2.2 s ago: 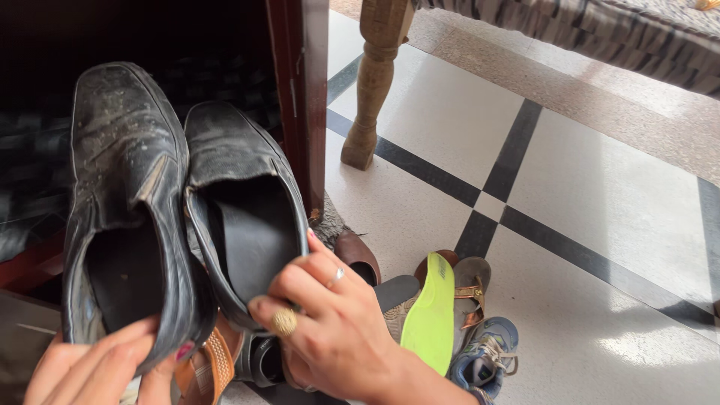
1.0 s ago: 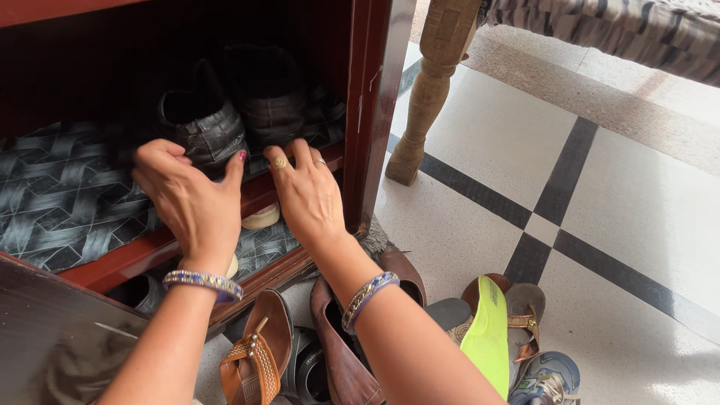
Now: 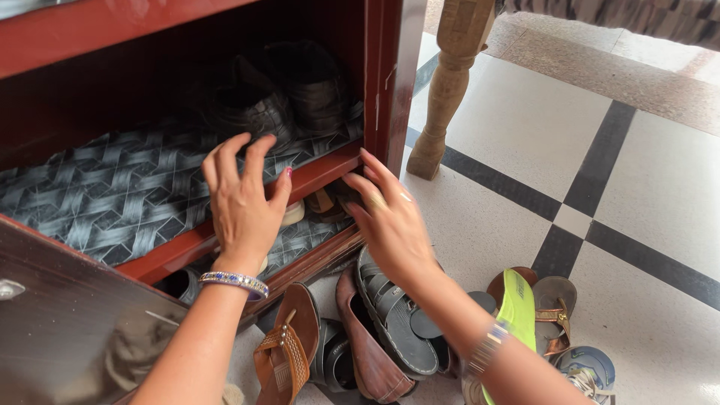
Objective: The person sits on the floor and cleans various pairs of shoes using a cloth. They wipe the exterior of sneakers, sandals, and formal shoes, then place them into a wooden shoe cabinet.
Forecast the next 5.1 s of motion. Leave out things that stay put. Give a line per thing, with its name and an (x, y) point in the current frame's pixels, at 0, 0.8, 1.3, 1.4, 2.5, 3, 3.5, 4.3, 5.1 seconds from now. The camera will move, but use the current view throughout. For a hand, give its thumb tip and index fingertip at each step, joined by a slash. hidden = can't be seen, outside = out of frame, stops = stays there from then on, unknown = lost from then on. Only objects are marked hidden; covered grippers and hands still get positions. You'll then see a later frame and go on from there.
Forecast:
neon green insole: (515, 315) (515, 315) (550, 308) (546, 309) (585, 290) (590, 297) (587, 302) (485, 311) (341, 271)
small dark gray insole: (478, 304) (478, 304) (478, 304) (478, 304) (452, 277) (432, 273) (437, 270) hidden hidden
black strappy slide sandal: (394, 315) (413, 296) (428, 306) (427, 316) (420, 298) stops
left hand: (284, 169)/(271, 139) (427, 323)/(419, 291) (421, 331)/(394, 282) (419, 334)/(395, 287) (456, 305)/(472, 277) (434, 297)/(441, 284) (428, 287)/(432, 280) (400, 275)/(408, 256) (278, 283)/(289, 255)
right hand: (352, 211)/(350, 177) (460, 352)/(457, 307) (471, 348)/(475, 293) (478, 345)/(486, 290) (554, 323)/(564, 277) (549, 328)/(565, 281) (538, 315)/(553, 279) (469, 333)/(472, 277) (365, 280)/(356, 231)

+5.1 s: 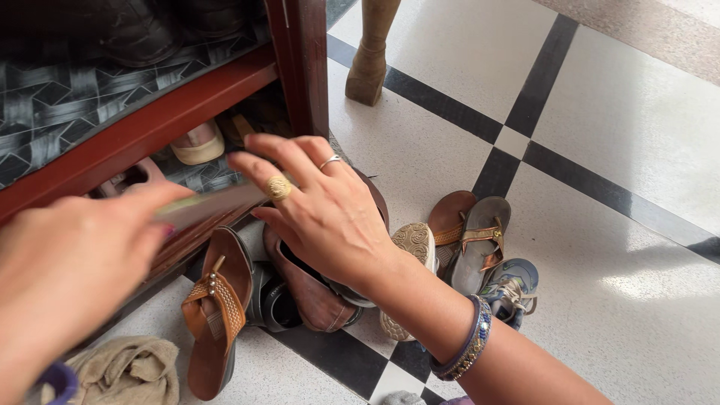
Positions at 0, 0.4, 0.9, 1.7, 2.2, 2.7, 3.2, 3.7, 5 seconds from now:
neon green insole: (214, 205) (52, 60) (65, 7) (108, 101) (95, 119) (87, 123) (95, 115) stops
small dark gray insole: hidden hidden (49, 35) (93, 96) (80, 118) (69, 115) (73, 107) stops
brown pointed flat shoe: (306, 281) (306, 281) (306, 281) (306, 281) (306, 281) (306, 281) (306, 281) (306, 281) (297, 269)
brown pointed flat shoe: (376, 205) (376, 205) (376, 205) (376, 205) (376, 205) (376, 205) (376, 205) (376, 205) (391, 265)
black strappy slide sandal: (297, 229) (297, 229) (297, 229) (297, 229) (297, 229) (297, 229) (297, 229) (319, 251) (355, 239)
left hand: (158, 227)/(177, 196) (9, 154)/(16, 106) (12, 127)/(36, 62) (104, 131)/(123, 83) (156, 137)/(140, 85) (132, 124)/(125, 94) (301, 226)/(286, 190) (318, 257)/(313, 221) (335, 258)/(332, 228)
right hand: (259, 218)/(238, 157) (266, 231)/(244, 162) (223, 257)/(185, 197) (135, 179)/(128, 96) (158, 144)/(170, 75) (193, 166)/(195, 73) (312, 236)/(305, 167) (340, 285)/(332, 269) (399, 282)/(391, 244)

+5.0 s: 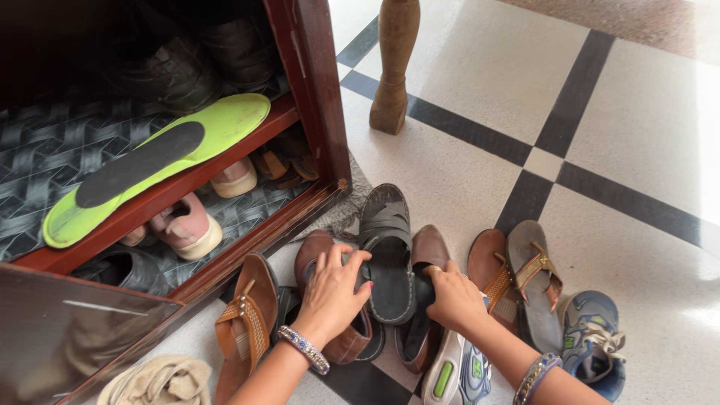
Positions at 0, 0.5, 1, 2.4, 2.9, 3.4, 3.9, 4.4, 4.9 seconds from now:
brown pointed flat shoe: (332, 298) (333, 297) (339, 313) (344, 269) (324, 261) (348, 250) (344, 278) (347, 273) (353, 272)
brown pointed flat shoe: (425, 292) (425, 293) (435, 288) (511, 264) (483, 260) (429, 256) (398, 292) (404, 282) (416, 290)
left hand: (369, 286)/(365, 256) (367, 322)/(355, 301) (357, 287)/(340, 266) (292, 238)/(325, 224) (289, 241)/(314, 228) (326, 236)/(310, 242) (340, 275)/(325, 250) (322, 327)/(347, 281) (342, 332)/(367, 293)
right hand: (436, 310)/(426, 269) (407, 299)/(417, 270) (423, 251)/(434, 237) (563, 248)/(529, 227) (504, 232)/(494, 224) (424, 222)/(434, 196) (373, 294)/(394, 251) (421, 371)/(394, 322) (376, 338)/(370, 306)

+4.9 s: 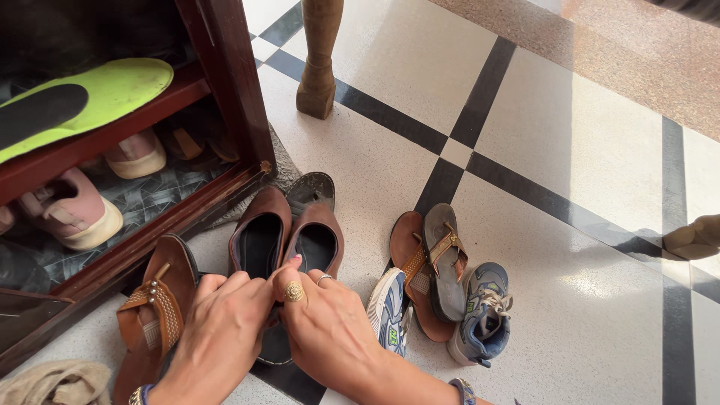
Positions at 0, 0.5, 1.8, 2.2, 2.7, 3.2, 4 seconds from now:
brown pointed flat shoe: (259, 239) (110, 243) outside outside outside outside outside
brown pointed flat shoe: (314, 247) (188, 216) outside outside outside outside outside
black strappy slide sandal: (273, 343) (273, 343) (273, 343) (273, 343) (273, 343) (273, 343) (265, 304)
tan thong sandal: (154, 315) (154, 315) (154, 315) (154, 315) (154, 315) (154, 315) (165, 276)
left hand: (260, 311)/(285, 271) (190, 356)/(209, 301) outside outside (3, 135)/outside outside (219, 310)/(210, 277)
right hand: (292, 311)/(285, 280) (199, 382)/(215, 373) (114, 266)/(46, 177) (94, 268)/(30, 178) (89, 267)/(31, 180) (102, 262)/(51, 174) (254, 315)/(239, 286)

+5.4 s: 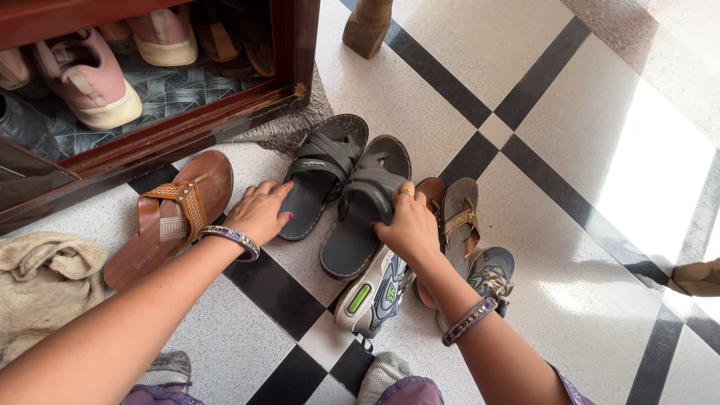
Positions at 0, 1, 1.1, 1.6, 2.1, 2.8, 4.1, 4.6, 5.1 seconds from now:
black strappy slide sandal: (322, 174) (250, 185) (250, 190) (253, 193) (122, 141) outside outside outside hidden
black strappy slide sandal: (366, 206) (301, 230) (300, 230) (298, 234) (232, 221) (59, 52) outside outside hidden
left hand: (288, 217)/(289, 182) (284, 241)/(266, 212) (294, 240)/(273, 215) (277, 219)/(271, 210) (189, 215)/(172, 207) (29, 84)/outside outside (275, 137)/(277, 97) (285, 232)/(290, 203)
right hand: (374, 229)/(400, 197) (315, 255)/(335, 223) (315, 254)/(340, 211) (312, 260)/(335, 211) (241, 276)/(274, 195) (93, 167)/(92, 33) (42, 145)/outside (250, 212)/(261, 140) (310, 262)/(305, 209)

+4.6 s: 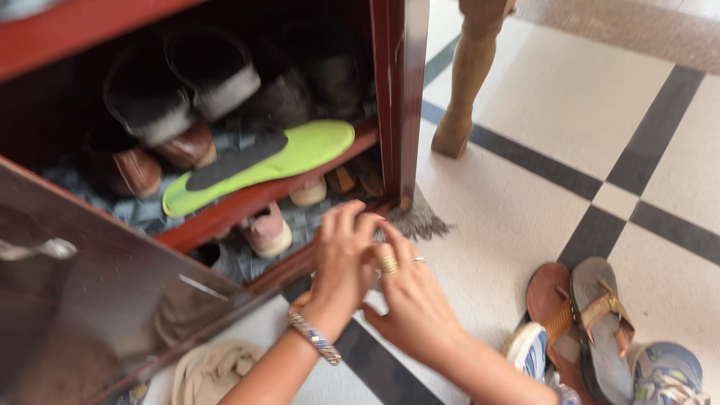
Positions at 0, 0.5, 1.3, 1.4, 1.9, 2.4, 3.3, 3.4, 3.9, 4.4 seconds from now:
tan thong sandal: (556, 321) (556, 321) (556, 321) (556, 321) (549, 303) (545, 309) (396, 311) stops
blue and gray sneaker: (526, 351) (526, 351) (504, 368) (505, 368) (506, 352) (465, 332) (469, 374) stops
beige cloth: (216, 373) (216, 373) (216, 373) (216, 373) (216, 373) (216, 373) (216, 373) (216, 373) (232, 376) (224, 374)
left hand: (378, 247)/(376, 217) (395, 321)/(395, 294) (502, 370)/(491, 311) (503, 371)/(491, 310) (506, 375)/(526, 356) (443, 342)/(447, 310) (364, 368)/(356, 351) (325, 343)/(317, 307) (260, 337)/(252, 310) (268, 331)/(254, 304)
right hand: (368, 311)/(370, 254) (422, 350)/(409, 299) (497, 300)/(508, 291) (499, 299)/(510, 290) (535, 305)/(524, 283) (534, 293)/(530, 285) (406, 346)/(402, 329) (406, 345)/(398, 323) (401, 346)/(389, 321) (400, 345)/(392, 319)

